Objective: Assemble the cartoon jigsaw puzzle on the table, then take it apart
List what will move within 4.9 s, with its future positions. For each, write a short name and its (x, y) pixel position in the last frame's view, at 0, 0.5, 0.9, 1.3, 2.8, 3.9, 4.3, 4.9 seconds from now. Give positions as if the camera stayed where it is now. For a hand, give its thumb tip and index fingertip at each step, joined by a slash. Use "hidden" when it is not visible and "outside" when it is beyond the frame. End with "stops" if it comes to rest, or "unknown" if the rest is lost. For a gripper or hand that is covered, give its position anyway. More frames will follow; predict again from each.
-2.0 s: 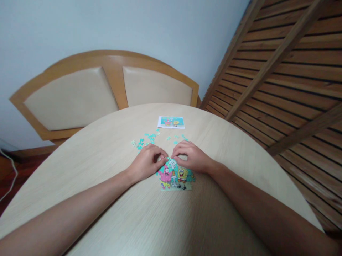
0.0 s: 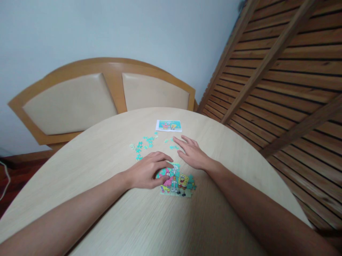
partly assembled cartoon jigsaw puzzle: (176, 181) (175, 176) (174, 177) (174, 175) stops
small turquoise puzzle piece: (173, 147) (173, 147) (173, 147) (173, 147) (173, 153) (173, 159) stops
left hand: (169, 178)/(175, 170) (167, 171)/(172, 167) (165, 166)/(170, 163) (167, 171)/(173, 165) (166, 169)/(172, 163) stops
right hand: (178, 152)/(172, 139) (180, 149)/(174, 141) (179, 149)/(174, 141) (180, 151)/(173, 144) (176, 159)/(172, 153) (173, 163)/(173, 157) stops

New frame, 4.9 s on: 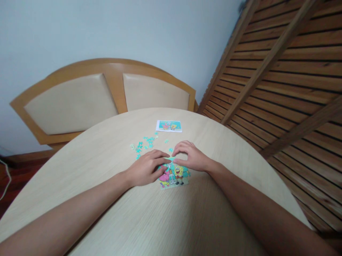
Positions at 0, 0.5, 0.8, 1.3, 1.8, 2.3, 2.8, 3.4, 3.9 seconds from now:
pale green puzzle piece: (132, 146) (132, 146) (132, 146) (132, 145) (132, 145) (133, 145) (133, 145) (134, 145) (148, 151)
left hand: (166, 168)/(174, 164) (167, 169)/(174, 164) (150, 149)/(152, 147) (130, 145)/(133, 144) (132, 146)/(132, 146) (132, 146)/(134, 144) (133, 146)/(134, 144) (133, 147)/(133, 145) (150, 150)/(148, 154)
right hand: (173, 161)/(173, 157) (175, 154)/(171, 152) (175, 154)/(172, 151) (175, 153)/(172, 151) (173, 165)/(169, 158) (173, 163)/(171, 156) (174, 162)/(171, 155) (174, 162)/(171, 155) (176, 160)/(171, 155)

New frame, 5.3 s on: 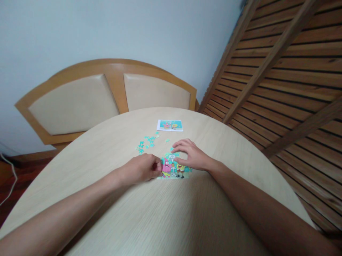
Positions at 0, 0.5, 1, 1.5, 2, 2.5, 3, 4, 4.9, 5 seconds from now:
small turquoise puzzle piece: hidden hidden (141, 144) (140, 145) (138, 145) (135, 145) (140, 151) (169, 155) (177, 159) (177, 159)
left hand: (159, 173)/(158, 175) (139, 149)/(139, 148) (138, 147)/(139, 146) (139, 146)/(141, 144) (137, 146)/(137, 147) (133, 149)/(133, 149) (140, 158)/(140, 155) (171, 160)/(169, 157) (173, 177)/(177, 175) (172, 176)/(178, 175)

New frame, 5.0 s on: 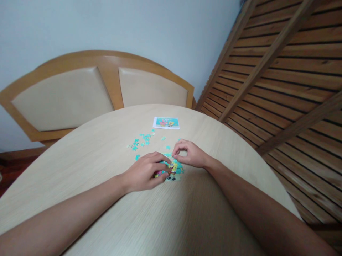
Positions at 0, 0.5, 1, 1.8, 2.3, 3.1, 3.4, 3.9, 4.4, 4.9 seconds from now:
small turquoise puzzle piece: hidden hidden hidden hidden (148, 143) (148, 143) (148, 143) (148, 143) (153, 146) (154, 147)
left hand: (168, 174)/(173, 174) (167, 175)/(173, 173) (167, 175)/(173, 173) (162, 158)/(166, 157) (141, 140)/(145, 135) (140, 141)/(141, 137) (141, 142)/(143, 138) (145, 146)/(148, 141) (151, 150)/(155, 145) (151, 152)/(156, 145)
right hand: (174, 157)/(174, 158) (173, 157)/(174, 158) (175, 157)/(171, 155) (180, 141)/(177, 140) (180, 143)/(176, 140) (186, 139)/(183, 138) (182, 139)/(179, 138) (172, 150)/(168, 147) (172, 151)/(168, 148) (170, 159)/(169, 151)

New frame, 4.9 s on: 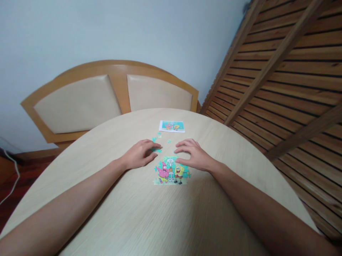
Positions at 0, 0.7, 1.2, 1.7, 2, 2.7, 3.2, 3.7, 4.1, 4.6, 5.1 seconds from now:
small turquoise puzzle piece: (160, 150) (162, 152) (169, 156) (172, 154) (176, 157) (175, 163) (175, 162) (175, 161) hidden hidden hidden
left hand: (157, 154)/(162, 148) (161, 152)/(163, 146) (170, 158)/(168, 147) (170, 158)/(170, 155) (169, 170)/(172, 171) (169, 171)/(172, 173) (169, 171)/(172, 172) (169, 171)/(172, 172) (156, 148)/(159, 147) (150, 148)/(150, 146) (149, 149)/(148, 148)
right hand: (176, 162)/(175, 154) (175, 160)/(174, 155) (172, 157)/(166, 152) (175, 157)/(171, 153) (176, 158)/(177, 159) (175, 165)/(180, 165) (176, 162)/(177, 162) (175, 163)/(175, 161) (183, 147)/(180, 146) (186, 145)/(183, 141) (186, 146)/(183, 143)

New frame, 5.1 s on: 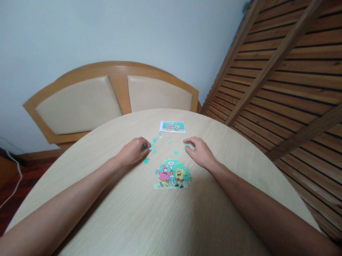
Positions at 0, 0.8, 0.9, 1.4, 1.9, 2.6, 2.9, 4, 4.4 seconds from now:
turquoise patterned puzzle piece: (149, 149) (149, 149) (150, 150) (154, 148) (159, 158) (163, 161) (162, 161) hidden hidden
left hand: (150, 149)/(149, 149) (149, 150)/(150, 148) (150, 151)/(150, 148) (153, 150)/(153, 152) (161, 154)/(162, 155) (165, 158)/(166, 158) (164, 157)/(165, 157) (160, 155)/(163, 153) (161, 165)/(165, 154)
right hand: (187, 146)/(183, 143) (186, 147)/(183, 143) (186, 147)/(183, 143) (186, 146)/(182, 143) (173, 165)/(170, 161) (173, 170)/(169, 164) (173, 170)/(169, 165) (179, 154)/(172, 149) (183, 147)/(178, 146)

